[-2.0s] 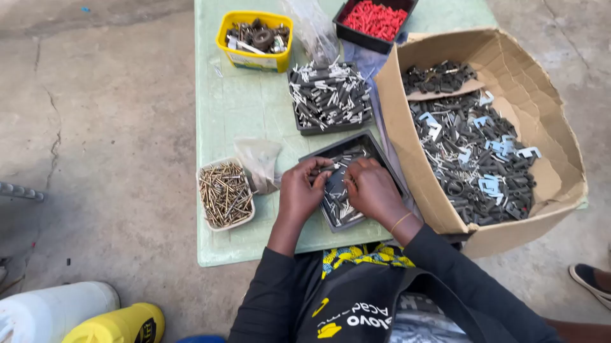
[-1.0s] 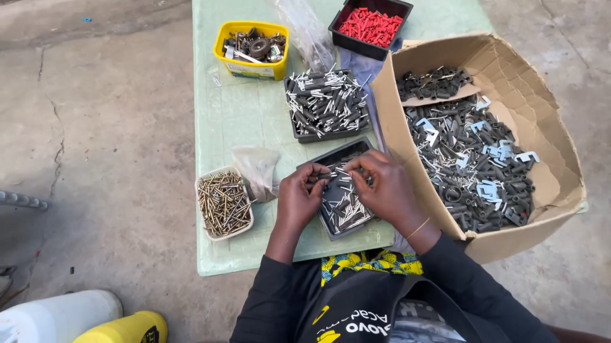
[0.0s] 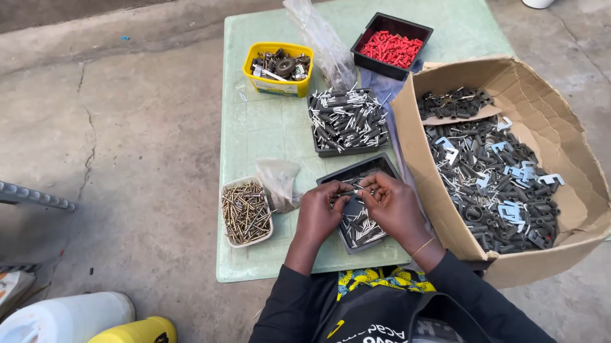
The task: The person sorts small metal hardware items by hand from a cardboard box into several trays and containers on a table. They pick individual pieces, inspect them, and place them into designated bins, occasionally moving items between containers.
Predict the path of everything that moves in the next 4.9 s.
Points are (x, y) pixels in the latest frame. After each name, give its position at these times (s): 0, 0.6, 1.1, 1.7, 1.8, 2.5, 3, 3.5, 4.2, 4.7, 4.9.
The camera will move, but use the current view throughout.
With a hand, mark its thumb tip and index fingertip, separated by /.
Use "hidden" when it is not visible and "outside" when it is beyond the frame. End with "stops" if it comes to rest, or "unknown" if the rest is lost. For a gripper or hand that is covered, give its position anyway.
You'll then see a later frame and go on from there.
bunch of black-sleeved metal pins: (342, 195) (327, 179) (300, 92) hidden hidden hidden hidden hidden hidden hidden hidden
bunch of black-sleeved metal pins: hidden hidden hidden hidden hidden hidden hidden hidden (366, 175) (333, 175) (333, 174)
small black plastic pieces: (374, 192) (386, 190) (376, 198) (379, 196) (386, 197) (451, 162) (481, 140) hidden hidden hidden hidden
left hand: (347, 197)/(352, 187) (340, 179)/(340, 167) (303, 92)/(299, 87) (301, 89)/(304, 88) (313, 107)/(312, 98) (447, 161)/(462, 154) (469, 156)/(477, 135) (379, 242)/(373, 236) (364, 176)/(366, 162) (335, 174)/(336, 164) (336, 174)/(337, 163)
right hand: (364, 193)/(362, 186) (371, 190)/(368, 178) (365, 198)/(361, 189) (367, 197)/(366, 186) (374, 195)/(374, 184) (462, 165)/(457, 166) (470, 138)/(472, 131) (489, 141)/(493, 135) (379, 179)/(372, 170) (339, 204)/(347, 196) (337, 205)/(345, 200)

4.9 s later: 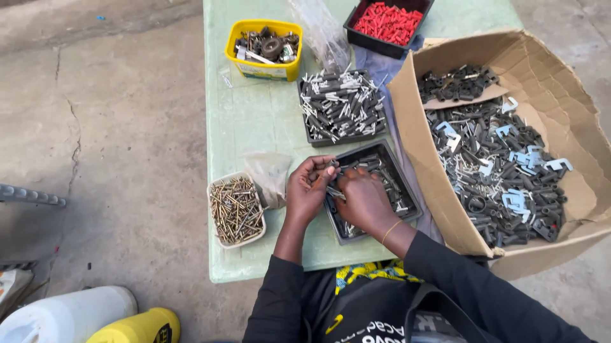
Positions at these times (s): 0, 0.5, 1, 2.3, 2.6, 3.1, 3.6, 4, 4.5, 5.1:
bunch of black-sleeved metal pins: (328, 168) (329, 168) (344, 175) (354, 184) (358, 177) (355, 176) (356, 177) (355, 180) (348, 179) (353, 179)
left hand: (331, 167)/(332, 156) (333, 169)/(333, 157) (340, 177)/(343, 165) (355, 190)/(358, 180) (354, 183)/(359, 172) stops
right hand: (334, 200)/(342, 193) (343, 194)/(345, 186) (362, 187)/(361, 178) (372, 187)/(365, 180) (374, 184)/(366, 170) (382, 175)/(376, 170) (366, 178)/(365, 163) (371, 184)/(362, 169) (363, 186)/(360, 182) (365, 181)/(365, 173)

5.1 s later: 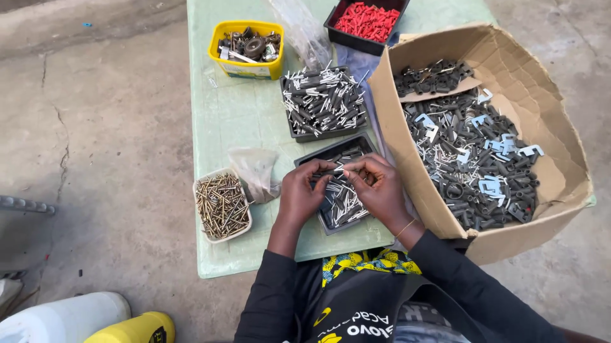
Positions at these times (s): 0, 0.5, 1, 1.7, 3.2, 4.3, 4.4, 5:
bunch of black-sleeved metal pins: (333, 171) (325, 166) stops
left hand: (329, 175)/(334, 164) (327, 170)/(330, 156) (326, 172)/(328, 159) (327, 174)/(328, 164) (322, 173)/(323, 165) stops
right hand: (344, 172)/(343, 165) (348, 172)/(345, 164) (336, 193)/(340, 188) (346, 173)/(346, 172) (340, 161)/(337, 155) (333, 195)/(338, 188) (335, 189)/(337, 184) (329, 192)/(331, 188)

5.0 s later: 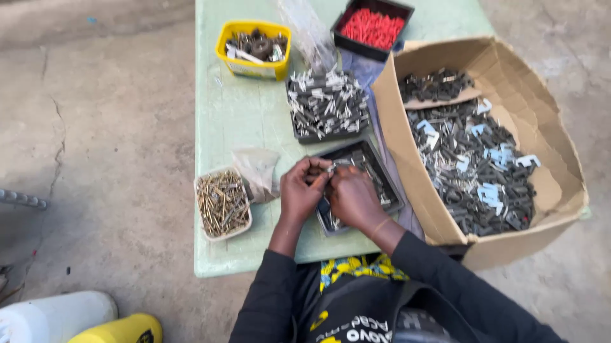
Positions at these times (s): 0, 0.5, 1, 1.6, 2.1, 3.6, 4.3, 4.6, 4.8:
bunch of black-sleeved metal pins: (327, 170) (332, 173) (339, 167) stops
right hand: (331, 194)/(334, 190) (342, 174)/(341, 167) (350, 163)/(353, 157) (348, 167)/(349, 161) (349, 164)/(351, 162) (353, 165)/(356, 166) (354, 163)/(355, 166) (351, 162)/(353, 164) (349, 165)/(353, 170)

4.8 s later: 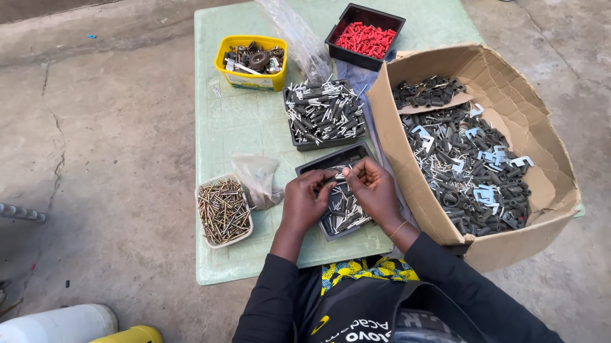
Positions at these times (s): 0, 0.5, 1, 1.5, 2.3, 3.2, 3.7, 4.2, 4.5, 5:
bunch of black-sleeved metal pins: (338, 174) (334, 183) (328, 160) (281, 84) (282, 99) hidden hidden hidden hidden hidden
left hand: (335, 183)/(335, 174) (335, 190)/(336, 181) (330, 167)/(329, 161) (284, 84)/(280, 83) (266, 67)/(281, 84) (391, 185)/(395, 174) (423, 192)/(429, 193) (423, 188)/(432, 194) (430, 192)/(438, 190) (421, 189)/(430, 188)
right hand: (346, 170)/(349, 174) (340, 177)/(346, 181) (349, 178)/(350, 155) (343, 182)/(338, 169) (344, 181)/(340, 169) (445, 177)/(442, 164) (480, 134)/(478, 127) (437, 156)/(426, 134) (444, 163)/(448, 162) (479, 153)/(468, 149)

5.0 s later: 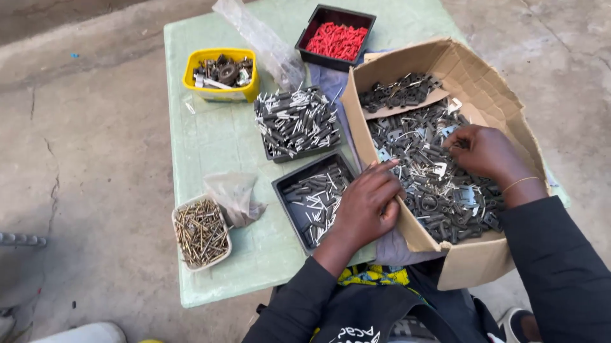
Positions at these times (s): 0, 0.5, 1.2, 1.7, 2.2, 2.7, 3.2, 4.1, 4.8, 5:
right hand: (457, 152)/(446, 148) (478, 146)/(475, 136) (423, 174)/(416, 169) (433, 166)/(441, 167) (437, 159)/(430, 158) (431, 176)/(430, 169) (442, 173)/(443, 171) (425, 172)/(418, 166) (430, 175)/(426, 171) (430, 181)/(431, 181)

